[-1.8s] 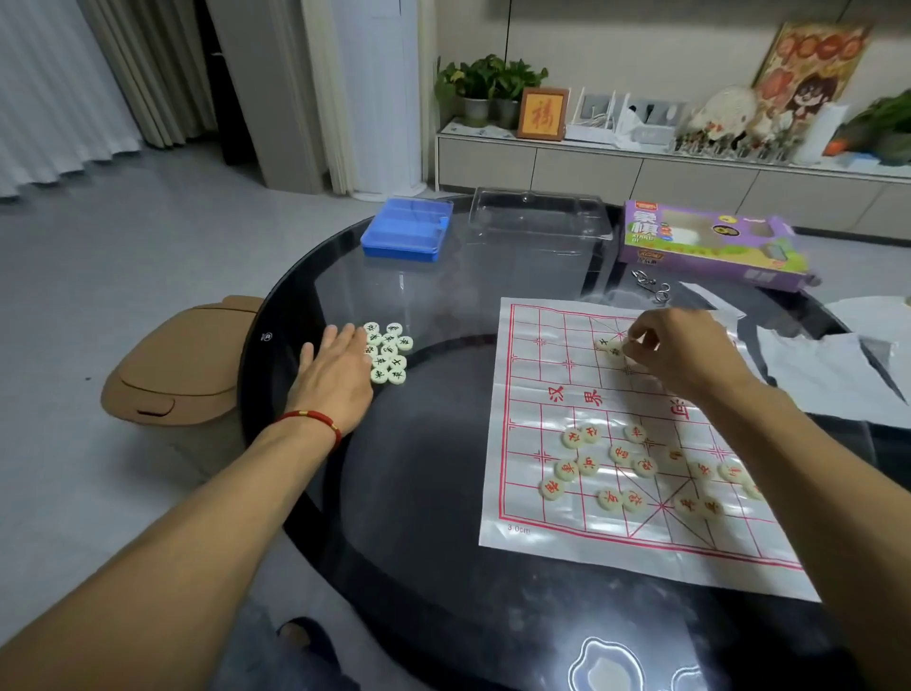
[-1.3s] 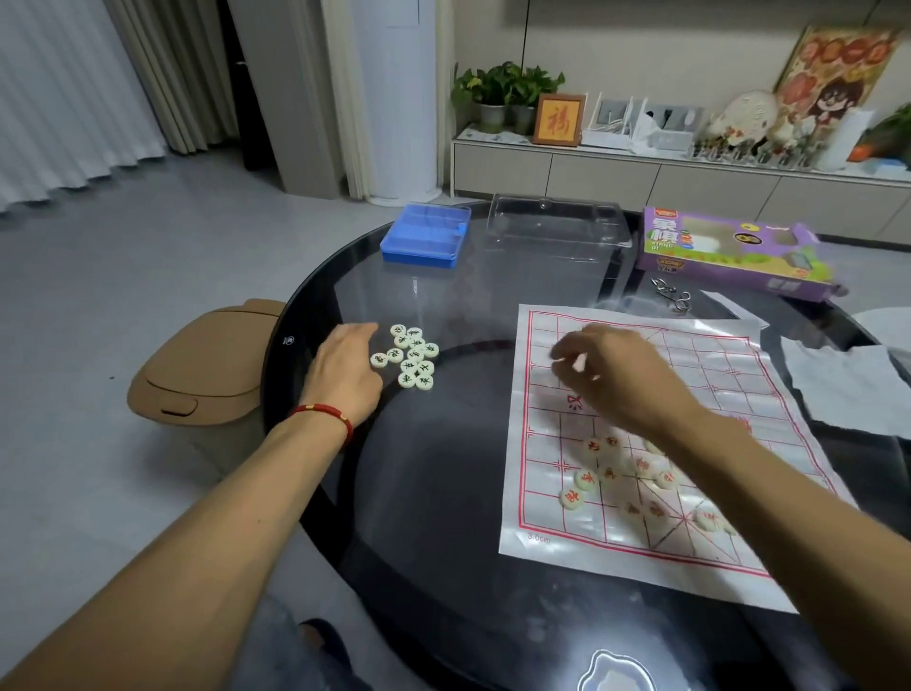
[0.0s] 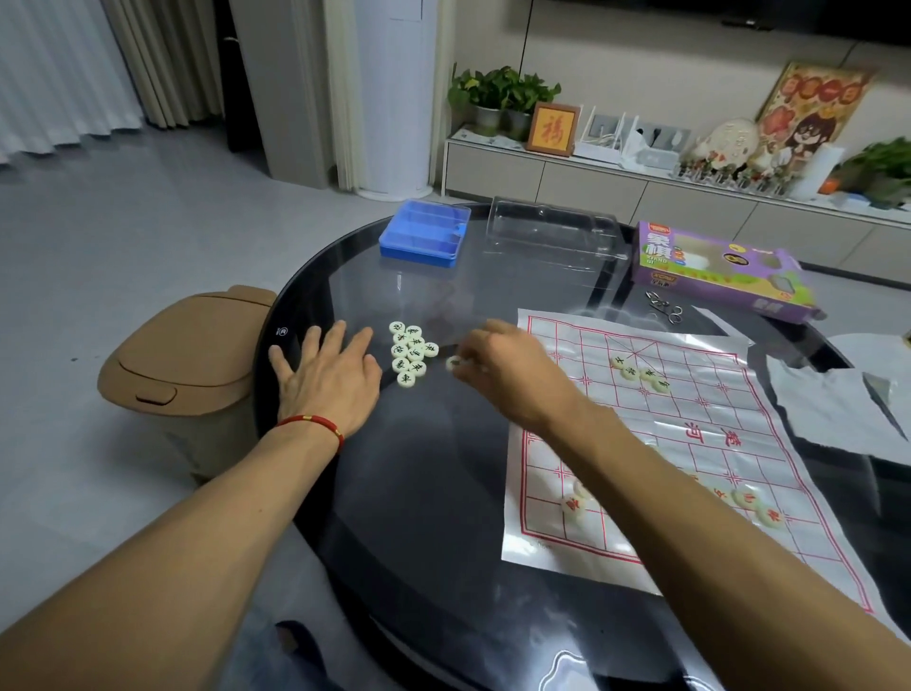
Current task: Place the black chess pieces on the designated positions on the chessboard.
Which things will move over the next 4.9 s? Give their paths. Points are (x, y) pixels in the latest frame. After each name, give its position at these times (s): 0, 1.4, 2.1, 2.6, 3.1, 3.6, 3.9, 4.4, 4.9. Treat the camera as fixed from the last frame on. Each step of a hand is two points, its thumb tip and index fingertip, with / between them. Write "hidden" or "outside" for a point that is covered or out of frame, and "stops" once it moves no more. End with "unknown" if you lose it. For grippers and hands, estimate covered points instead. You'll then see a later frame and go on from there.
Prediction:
round chess piece with black character: (454, 363) (594, 373) stops
round chess piece with black character: hidden (419, 341) (419, 341) (419, 341) (440, 334) (443, 337) (464, 357) hidden hidden
round chess piece with black character: hidden (415, 354) (415, 354) (431, 358) (450, 364) (450, 364) (450, 364) (451, 366) (505, 361)
round chess piece with black character: (417, 368) (442, 378) (521, 356) (569, 343) stops
right hand: (456, 362)/(471, 361) (445, 379)/(446, 378) (552, 331)/(558, 318) (443, 362)/(435, 361) (447, 333)/(460, 346) (452, 341)/(447, 343) (474, 343)/(467, 352) (455, 369)/(448, 361) (594, 337)/(605, 339)

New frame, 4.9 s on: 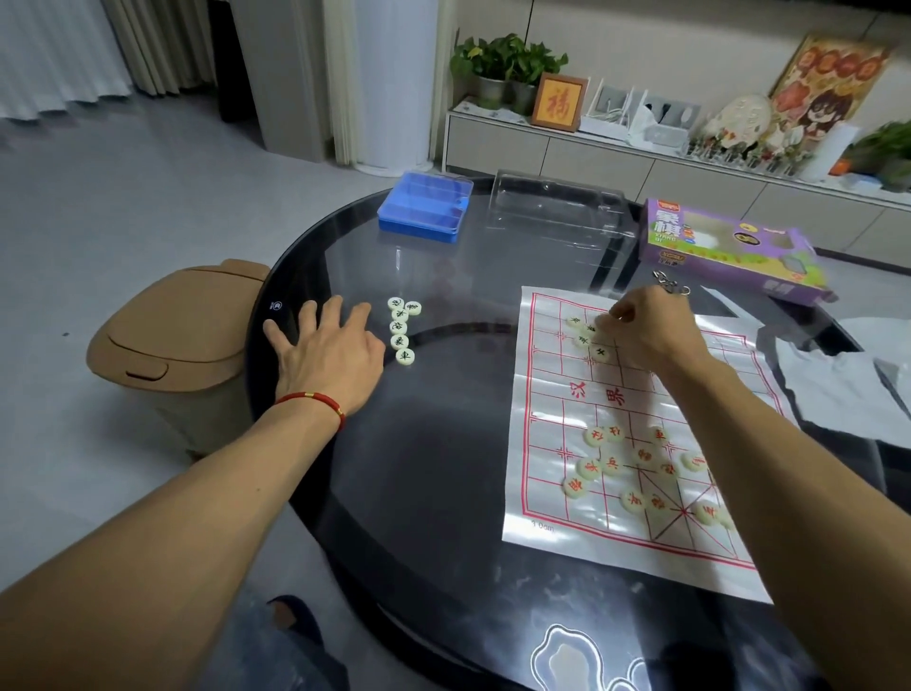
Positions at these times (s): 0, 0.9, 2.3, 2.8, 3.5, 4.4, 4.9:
round chess piece with black character: (492, 341) (610, 332) stops
round chess piece with black character: (399, 328) (399, 328) (399, 328) (405, 329) (416, 333) (539, 356) (631, 373)
left hand: (363, 331)/(361, 302) (362, 331)/(362, 301) (381, 353)/(372, 314) (372, 349)/(366, 305) (380, 350)/(376, 309) (380, 356)/(379, 320) (379, 353)/(377, 320)
right hand: (600, 316)/(610, 318) (387, 344)/(422, 338) (709, 287)/(711, 310) (412, 334)/(397, 317) (435, 365)/(412, 333) (598, 345)/(597, 331) (620, 358)/(616, 343)

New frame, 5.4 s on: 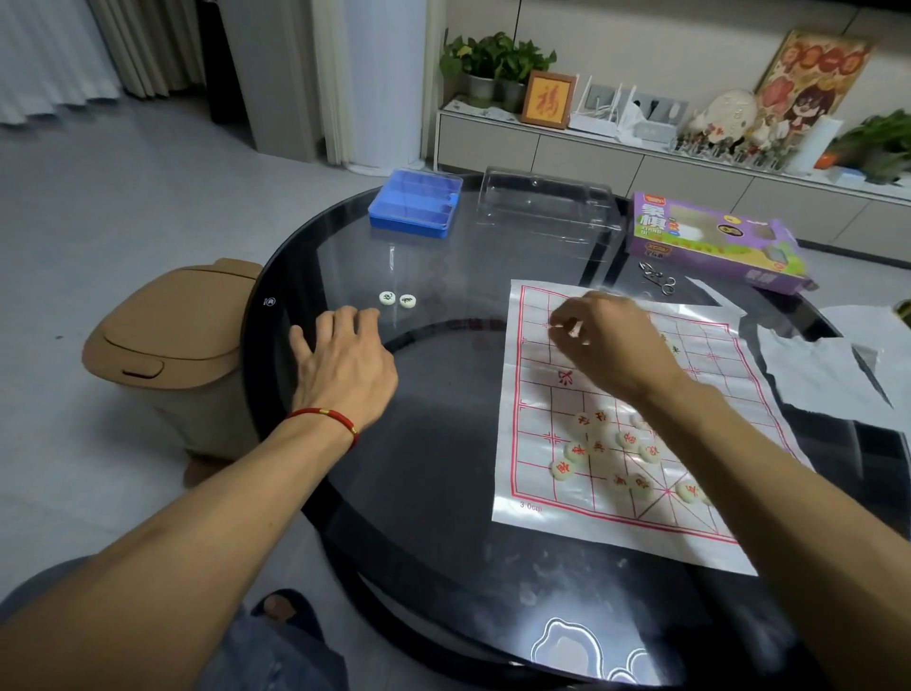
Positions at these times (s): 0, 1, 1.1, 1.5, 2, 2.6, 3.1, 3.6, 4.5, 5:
round chess piece with black character: (673, 343) (673, 343) (673, 343) (673, 343) (673, 343) (673, 343) (628, 313) (684, 304) (677, 303) hidden
left hand: (374, 347)/(373, 313) (499, 362)/(504, 343) (522, 373)/(529, 353) (498, 370)/(514, 351) (441, 364)/(452, 333) (477, 320)/(475, 297) stops
right hand: (552, 327)/(549, 322) (649, 332)/(651, 324) (702, 352)/(703, 346) (728, 335)/(715, 349) (679, 394)/(663, 379) (659, 339)/(647, 333) (594, 328)/(611, 329) (667, 324)/(667, 300) (660, 311)/(660, 303) (627, 302)/(620, 299)

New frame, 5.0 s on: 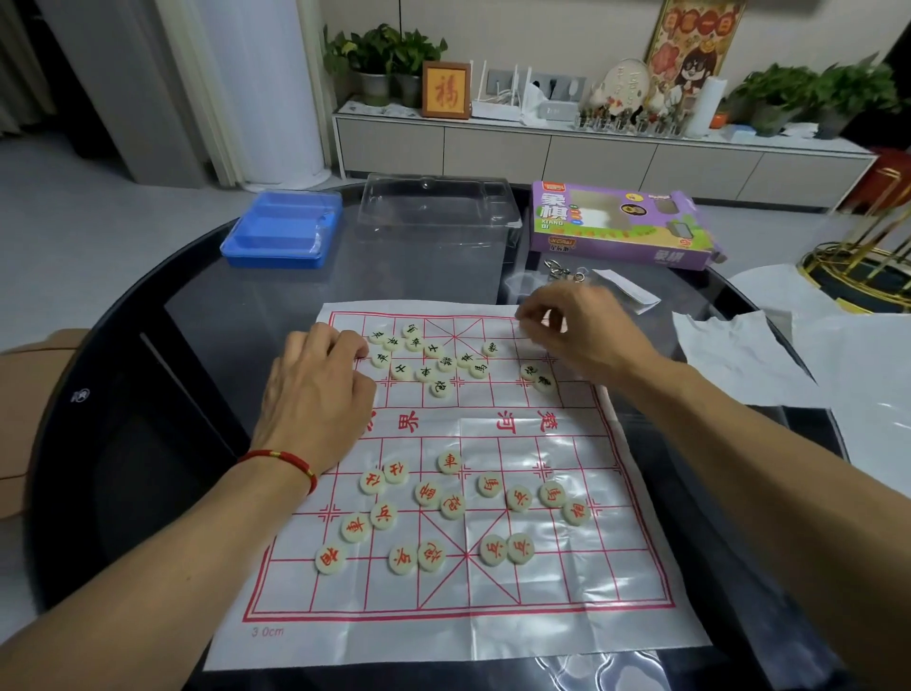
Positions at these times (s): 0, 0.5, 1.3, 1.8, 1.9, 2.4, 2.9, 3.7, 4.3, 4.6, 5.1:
round chess piece with black character: (491, 348) (502, 330) (508, 312) (509, 317) (509, 317) (509, 317) (509, 317) hidden hidden hidden hidden
round chess piece with black character: (544, 382) (544, 382) (544, 382) (544, 382) (544, 382) (547, 378) (550, 374) (391, 321) stops
right hand: (528, 317)/(521, 314) (497, 329)/(503, 320) (521, 315)/(510, 309) (523, 311)/(523, 301) (533, 318)/(535, 316) (532, 390)/(550, 375) (558, 383)/(545, 365) (381, 321)/(408, 309) (396, 315)/(388, 311) (400, 312)/(392, 307) (420, 344)/(431, 331)

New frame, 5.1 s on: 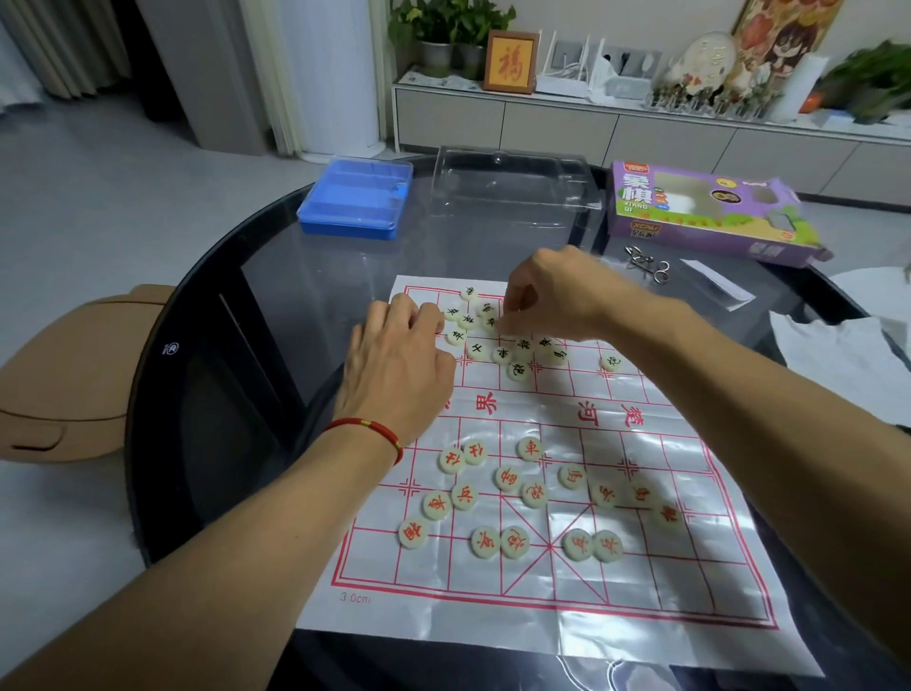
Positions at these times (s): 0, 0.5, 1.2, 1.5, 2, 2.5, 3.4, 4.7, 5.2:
round chess piece with black character: (508, 326) (497, 297) stops
round chess piece with black character: (478, 349) (478, 349) (478, 349) (478, 349) (480, 351) (570, 296) (558, 298) stops
round chess piece with black character: (557, 354) (557, 354) (557, 354) (557, 354) (557, 354) (557, 354) (557, 354) (623, 306) (625, 304)
right hand: (496, 324)/(506, 312) (488, 291)/(499, 287) (503, 296)/(497, 286) (498, 289)/(497, 266) (475, 354)/(473, 335) (566, 295)/(570, 281) (561, 305)/(555, 285) (627, 313)/(612, 280) (624, 305)/(623, 290)

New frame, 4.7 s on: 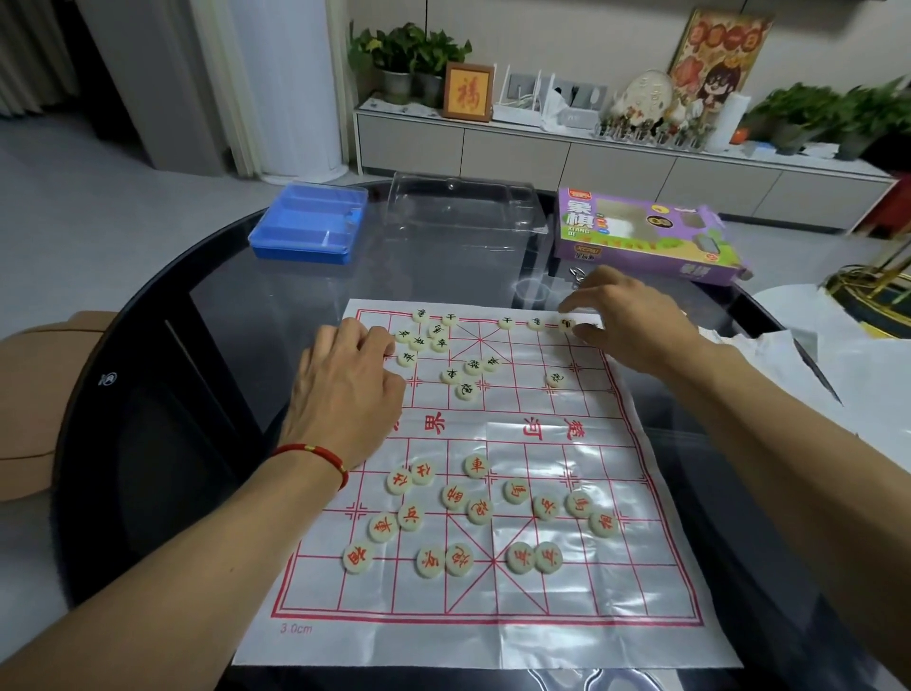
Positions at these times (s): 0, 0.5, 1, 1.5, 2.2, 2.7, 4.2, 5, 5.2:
round chess piece with black character: (474, 366) (474, 366) (474, 366) (473, 366) (481, 323) (480, 319) hidden hidden hidden
round chess piece with black character: (438, 331) (438, 331) (438, 331) (438, 331) (438, 331) (438, 331) (439, 328) (387, 305) (390, 309)
right hand: (570, 332)/(556, 301) (567, 324)/(566, 310) (568, 315)/(566, 298) (481, 366)/(460, 345) (472, 318)/(476, 308) (478, 321)/(472, 306) (446, 319)/(429, 312) (398, 303)/(375, 295) (404, 298)/(375, 293)

